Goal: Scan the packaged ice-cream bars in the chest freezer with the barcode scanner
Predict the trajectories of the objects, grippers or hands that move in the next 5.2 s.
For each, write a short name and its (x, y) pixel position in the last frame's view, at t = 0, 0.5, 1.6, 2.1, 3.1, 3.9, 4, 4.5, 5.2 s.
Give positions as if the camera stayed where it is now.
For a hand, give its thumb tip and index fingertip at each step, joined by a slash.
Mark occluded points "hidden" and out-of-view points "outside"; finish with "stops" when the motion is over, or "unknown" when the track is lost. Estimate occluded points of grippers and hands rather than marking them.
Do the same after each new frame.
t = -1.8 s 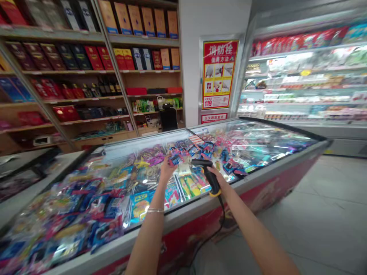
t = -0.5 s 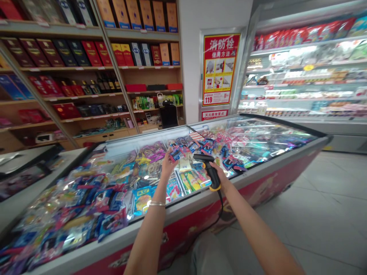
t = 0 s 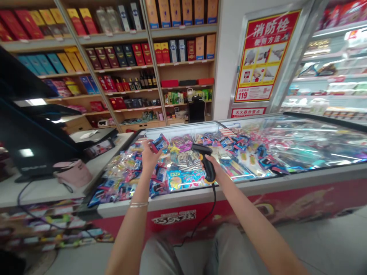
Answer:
black and yellow barcode scanner: (206, 160) (177, 167) (189, 163) (239, 154) (257, 159) (256, 160) (252, 160) (210, 162) (206, 164)
blue and pink ice-cream bar packet: hidden hidden hidden hidden (231, 150) (220, 147) (219, 147) (181, 151) (178, 152)
left hand: (161, 150)/(154, 141) (138, 170)/(129, 162) (141, 169)/(134, 160) (202, 148)/(196, 138) (235, 153)/(226, 149) unknown
right hand: (205, 154)/(201, 158) (176, 162)/(173, 165) (185, 161)/(184, 164) (235, 152)/(233, 154) (254, 154)/(252, 157) (251, 155)/(250, 157) (247, 155)/(247, 157) (205, 160)/(207, 161) (201, 162)/(204, 162)

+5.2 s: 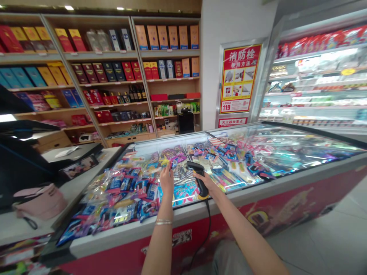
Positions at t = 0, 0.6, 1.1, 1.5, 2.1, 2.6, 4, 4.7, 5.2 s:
black and yellow barcode scanner: (199, 176) (199, 177) (196, 175) (172, 177) (168, 182) (179, 177) hidden (224, 165) (204, 159)
blue and pink ice-cream bar packet: (170, 166) (170, 166) (163, 165) (100, 180) hidden hidden hidden hidden hidden
blue and pink ice-cream bar packet: hidden hidden hidden hidden hidden hidden (210, 157) (188, 158) (170, 158)
left hand: (170, 170)/(170, 161) (170, 170)/(170, 162) (163, 168)/(164, 159) (105, 178)/(98, 174) (113, 182)/(110, 178) (115, 173)/(113, 170) (216, 158)/(206, 155) (191, 159)/(187, 154) (174, 158)/(170, 158)
right hand: (194, 174)/(196, 174) (194, 175)/(196, 174) (191, 174)/(192, 174) (168, 175)/(168, 177) (164, 179)/(164, 181) (174, 175)/(175, 175) unknown

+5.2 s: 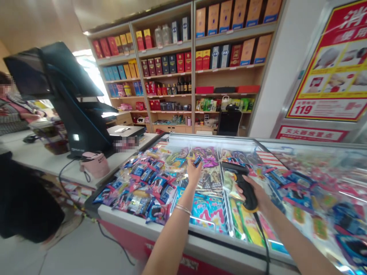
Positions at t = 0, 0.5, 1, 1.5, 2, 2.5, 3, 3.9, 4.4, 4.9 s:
black and yellow barcode scanner: (242, 182) (240, 187) (244, 189) (244, 187) (200, 199) (203, 200) (204, 201) (290, 221) (322, 231) (310, 234)
blue and pink ice-cream bar packet: (196, 161) (194, 159) (196, 162) (144, 156) hidden hidden hidden hidden hidden hidden
left hand: (200, 162)/(196, 161) (198, 158)/(198, 157) (200, 160)/(199, 158) (153, 163)/(155, 151) (148, 184)/(148, 171) (152, 192)/(153, 182) (152, 194)/(155, 181) (217, 170)/(217, 160) (240, 166)/(240, 160) (232, 166)/(233, 168)
right hand: (240, 176)/(236, 181) (239, 184)/(234, 183) (243, 182)/(234, 183) (240, 181)/(239, 185) (195, 192)/(194, 196) (196, 194)/(198, 194) (197, 194)/(199, 200) (278, 208)/(277, 213) (309, 216)/(304, 218) (299, 218)/(299, 222)

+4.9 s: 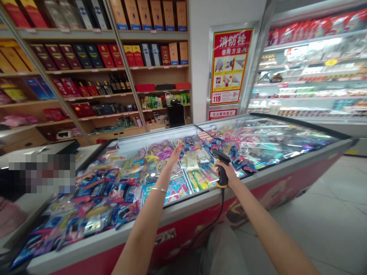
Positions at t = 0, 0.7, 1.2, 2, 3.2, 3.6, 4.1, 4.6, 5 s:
black and yellow barcode scanner: (221, 167) (183, 172) (181, 174) (161, 184) (216, 160) (215, 162) (213, 161) (184, 170) (184, 172)
blue and pink ice-cream bar packet: (181, 147) (163, 157) hidden hidden hidden hidden hidden hidden hidden
blue and pink ice-cream bar packet: hidden hidden hidden hidden hidden (195, 147) (179, 152) (163, 159) (162, 159)
left hand: (180, 148)/(182, 149) (166, 159)/(163, 153) unknown
right hand: (216, 161)/(217, 164) (176, 171)/(181, 168) (174, 171)/(178, 169) (154, 180)/(156, 180) (213, 156)/(212, 159) (213, 159)/(211, 161) (211, 159)/(209, 161) (182, 169)/(181, 171) (182, 170)/(181, 173)

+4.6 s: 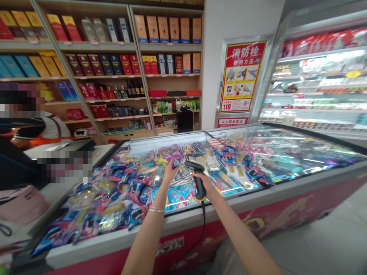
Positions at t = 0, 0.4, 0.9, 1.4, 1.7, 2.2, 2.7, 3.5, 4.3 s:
black and yellow barcode scanner: (197, 176) (197, 179) (195, 179) (168, 183) (166, 189) (178, 183) (234, 169) (244, 170) (219, 174)
blue and pink ice-cream bar packet: (175, 163) (174, 163) (162, 162) hidden hidden hidden hidden hidden hidden
blue and pink ice-cream bar packet: hidden hidden hidden hidden hidden hidden hidden (218, 152) (186, 162)
left hand: (178, 167)/(178, 160) (175, 166)/(175, 160) (163, 166)/(166, 158) (132, 175)/(129, 168) (132, 178)/(130, 170) (133, 175)/(129, 169) (195, 157)/(194, 151) (222, 157)/(214, 147) (191, 165)/(185, 158)
right hand: (195, 175)/(193, 177) (195, 176)/(193, 179) (192, 175)/(191, 178) (163, 182)/(162, 182) (161, 187)/(160, 186) (175, 177)/(173, 180) (228, 162)/(229, 164) (238, 165)/(239, 166) (215, 172)/(214, 173)

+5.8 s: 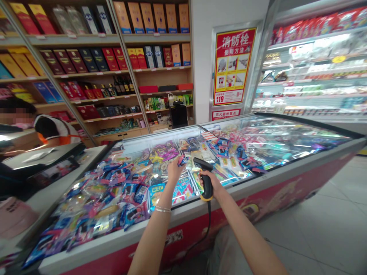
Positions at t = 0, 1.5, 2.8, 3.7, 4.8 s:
black and yellow barcode scanner: (205, 176) (153, 176) (208, 162) (235, 160) (196, 176)
clear, pink and yellow ice-cream bar packet: hidden hidden hidden (204, 145) (169, 157)
left hand: (185, 164)/(182, 157) (130, 172)/(126, 164) (154, 152)/(151, 146) (206, 147)/(200, 144) (171, 155)/(171, 155)
right hand: (201, 172)/(201, 174) (149, 176)/(150, 176) (204, 155)/(204, 154) (232, 155)/(231, 157) (193, 171)/(190, 173)

